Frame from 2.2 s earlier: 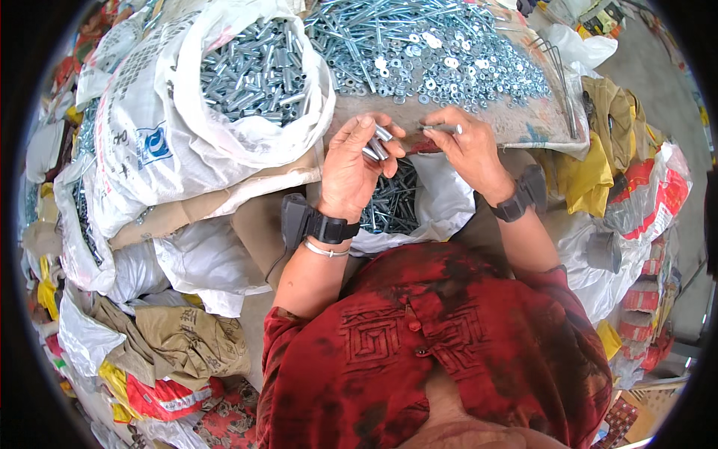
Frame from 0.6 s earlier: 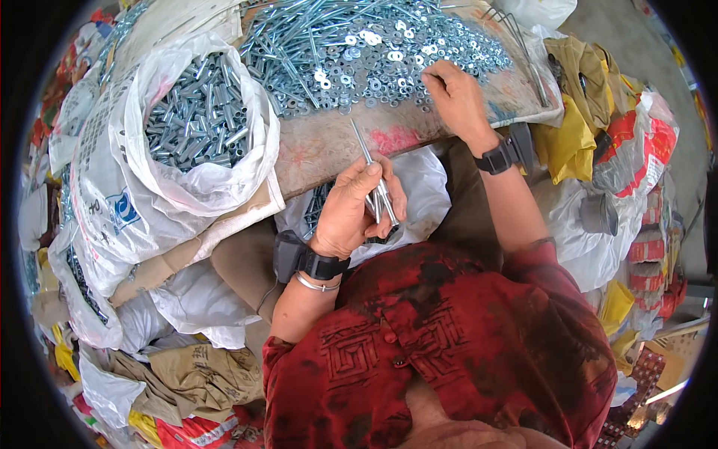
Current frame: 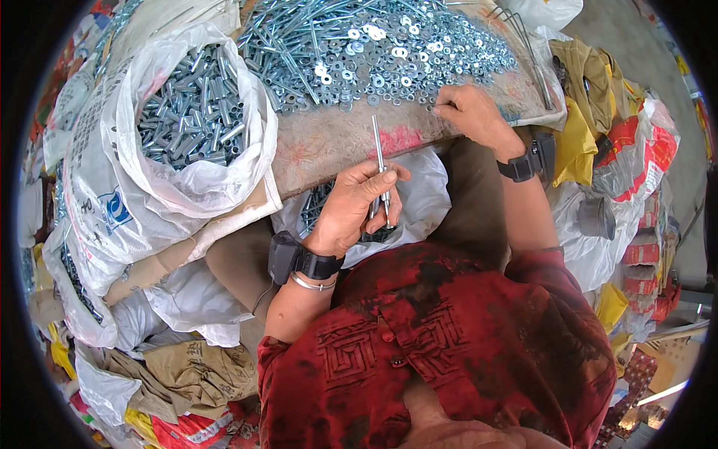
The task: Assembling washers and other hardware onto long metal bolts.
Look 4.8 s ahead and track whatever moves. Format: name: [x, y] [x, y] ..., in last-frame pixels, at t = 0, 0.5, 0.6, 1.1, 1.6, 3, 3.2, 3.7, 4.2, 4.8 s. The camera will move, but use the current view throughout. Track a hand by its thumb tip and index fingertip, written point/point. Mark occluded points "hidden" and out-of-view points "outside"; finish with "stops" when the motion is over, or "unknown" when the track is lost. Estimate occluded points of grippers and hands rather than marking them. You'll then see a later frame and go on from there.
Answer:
long metal bolt: [380, 161] [385, 165] [385, 165] [388, 164] [406, 169] [409, 148] [416, 158] [400, 138] [380, 117] [411, 136]
small metal washer: hidden hidden hidden hidden [423, 143] [395, 175] [401, 179] [386, 164] [367, 146] [382, 161]
left hand: [392, 169]/[405, 180] [398, 173]/[407, 183] [399, 173]/[408, 184] [398, 178]/[405, 186] [403, 191]/[399, 197] [397, 192]/[392, 186] [400, 193]/[392, 187] [382, 169]/[375, 160] [375, 166]/[361, 167] [385, 171]/[370, 171]
right hand: [437, 102]/[443, 102] [430, 101]/[439, 99] [433, 104]/[440, 103] [433, 108]/[444, 102] [421, 128]/[427, 138] [428, 109]/[424, 109] [437, 123]/[430, 124] [365, 161]/[348, 150] [427, 111]/[405, 115] [395, 137]/[399, 150]

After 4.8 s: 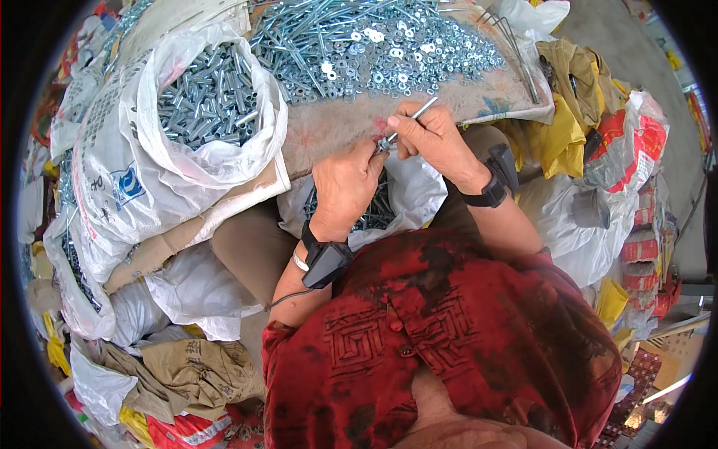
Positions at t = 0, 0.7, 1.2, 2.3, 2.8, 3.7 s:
long metal bolt: hidden hidden hidden [342, 139] [351, 133] [375, 132]
handful of short metal sleeves: hidden hidden [353, 144] [320, 161] hidden hidden
left hand: [384, 155]/[371, 156] [362, 155]/[371, 154] [364, 145]/[374, 139] [318, 129]/[335, 129] [363, 141]/[372, 156] [394, 156]/[392, 164]
right hand: [393, 120]/[397, 134] [427, 45]/[429, 48] [431, 26]/[426, 23] [390, 148]/[389, 152] [385, 142]/[390, 143] [427, 103]/[430, 100]

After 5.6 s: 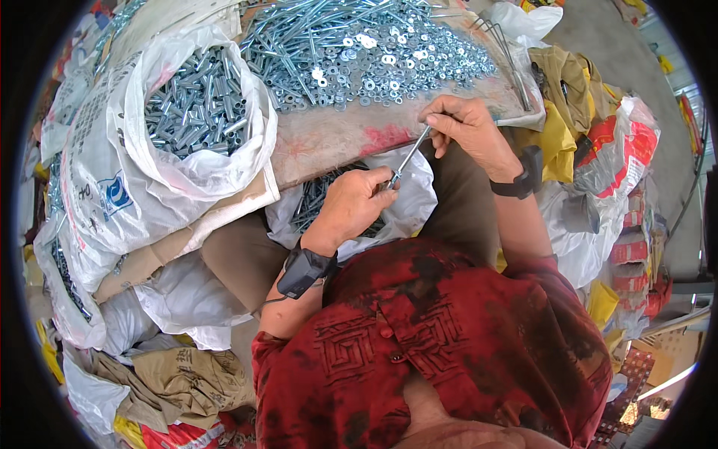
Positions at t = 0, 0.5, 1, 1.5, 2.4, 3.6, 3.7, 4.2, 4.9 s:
long metal bolt: [408, 157] [407, 143] [302, 97] [389, 124] [364, 122] hidden hidden hidden hidden
handful of short metal sleeves: hidden hidden hidden hidden hidden hidden hidden [344, 141] [317, 142]
small metal washer: [394, 181] [389, 164] [310, 129] [372, 151] [355, 143] hidden hidden hidden hidden
left hand: [394, 196]/[390, 188] [389, 183]/[384, 173] [334, 143]/[324, 143] [375, 166]/[364, 164] [354, 149]/[341, 157] [376, 174]/[375, 163] [373, 171]/[375, 163] [336, 138]/[348, 117] [308, 129]/[323, 119]
right hand: [431, 116]/[427, 121] [404, 148]/[400, 148] [379, 161]/[351, 140] [384, 119]/[374, 120] [400, 115]/[365, 108] [425, 27]/[436, 32] [427, 29]/[436, 31] [456, 54]/[463, 55] [398, 161]/[396, 155]

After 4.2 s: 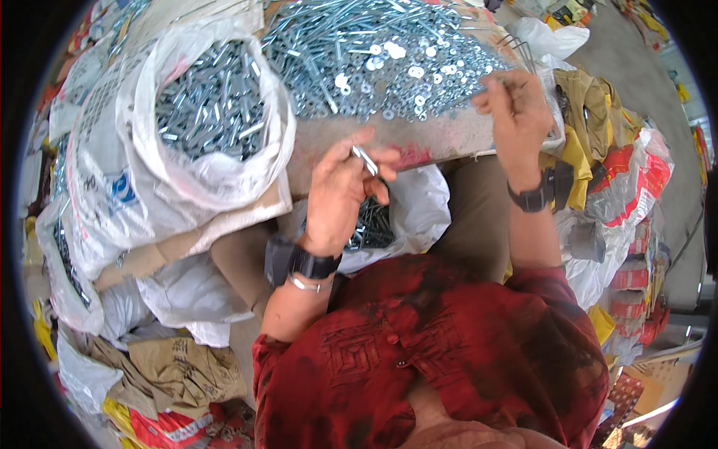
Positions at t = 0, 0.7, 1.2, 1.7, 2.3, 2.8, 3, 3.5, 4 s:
long metal bolt: hidden [395, 174] [406, 176] [364, 160] [351, 139] [345, 135] [348, 138] [410, 161] [408, 155]
handful of short metal sleeves: [365, 159] [338, 158] hidden hidden hidden hidden hidden hidden hidden
left hand: [358, 155]/[371, 134] [330, 145]/[345, 135] [376, 167]/[389, 158] [375, 167]/[386, 178] [376, 165]/[378, 176] [373, 160]/[375, 172] [375, 162]/[376, 173] [394, 193]/[382, 186] [390, 186]/[379, 179]
right hand: [489, 80]/[495, 81] [419, 187]/[417, 181] [433, 182]/[430, 173] [349, 170]/[353, 140] [410, 116]/[409, 111] [397, 114]/[399, 107] [394, 118]/[398, 110] [439, 133]/[432, 134] [443, 123]/[418, 126]

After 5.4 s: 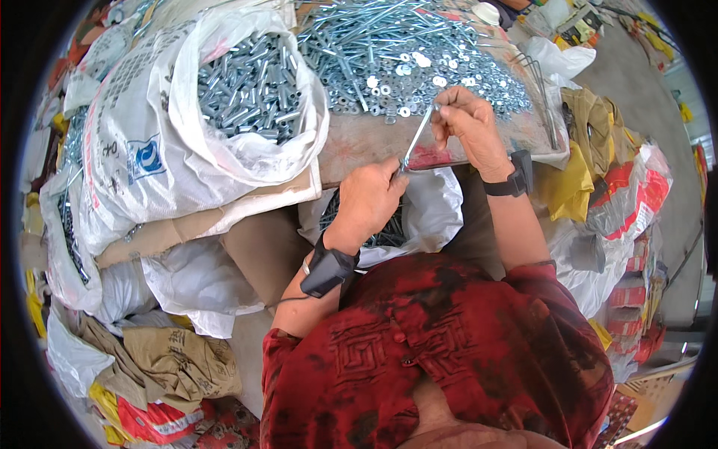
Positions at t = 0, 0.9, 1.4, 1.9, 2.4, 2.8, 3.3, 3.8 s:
long metal bolt: [417, 137] [436, 147] [414, 120] [433, 138] [448, 165] [443, 192] hidden hidden
left hand: [404, 180]/[396, 177] [413, 183]/[401, 178] [402, 159]/[389, 157] [407, 164]/[395, 159] [418, 194]/[421, 186] [411, 220]/[407, 213] [405, 179]/[402, 170] [387, 150]/[391, 150]
right hand: [443, 108]/[438, 105] [405, 157]/[390, 147] [452, 124]/[427, 125] [418, 130]/[431, 151] [430, 173]/[434, 183] [430, 203]/[433, 208] [439, 107]/[433, 91] [421, 111]/[412, 93]

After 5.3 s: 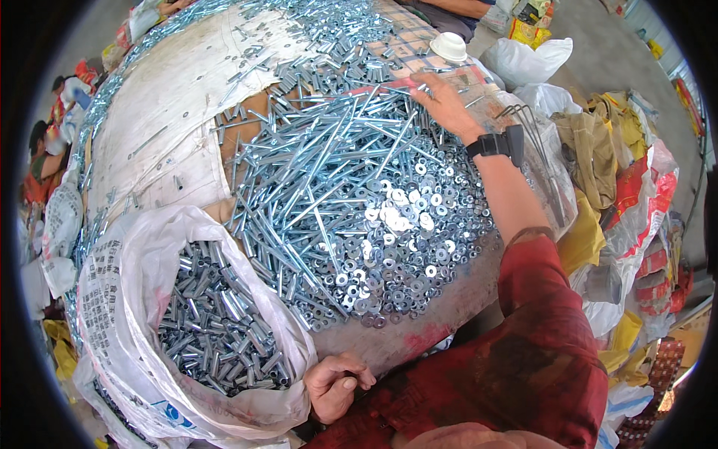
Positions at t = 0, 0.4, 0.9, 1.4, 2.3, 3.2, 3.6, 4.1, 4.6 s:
handful of long metal bolts: [393, 92] [392, 95] [393, 106] [401, 171] hidden hidden hidden hidden hidden
long metal bolt: hidden hidden hidden hidden hidden [396, 150] [374, 147] hidden hidden
pair of metal bolts: hidden hidden hidden hidden hidden [460, 110] [460, 110] [447, 113] [420, 86]
left hand: [350, 382]/[359, 367] [345, 384]/[356, 369] [344, 380]/[355, 365] [342, 379]/[351, 365] [341, 379]/[350, 364] [344, 367]/[346, 354] [341, 370]/[347, 359] stops
right hand: [417, 87]/[417, 72] [392, 103]/[392, 86] [400, 116]/[398, 110] [410, 198]/[412, 171] [425, 100]/[426, 87] [424, 161]/[426, 146] [449, 93]/[464, 94] [435, 101]/[452, 96] [418, 106]/[416, 102]

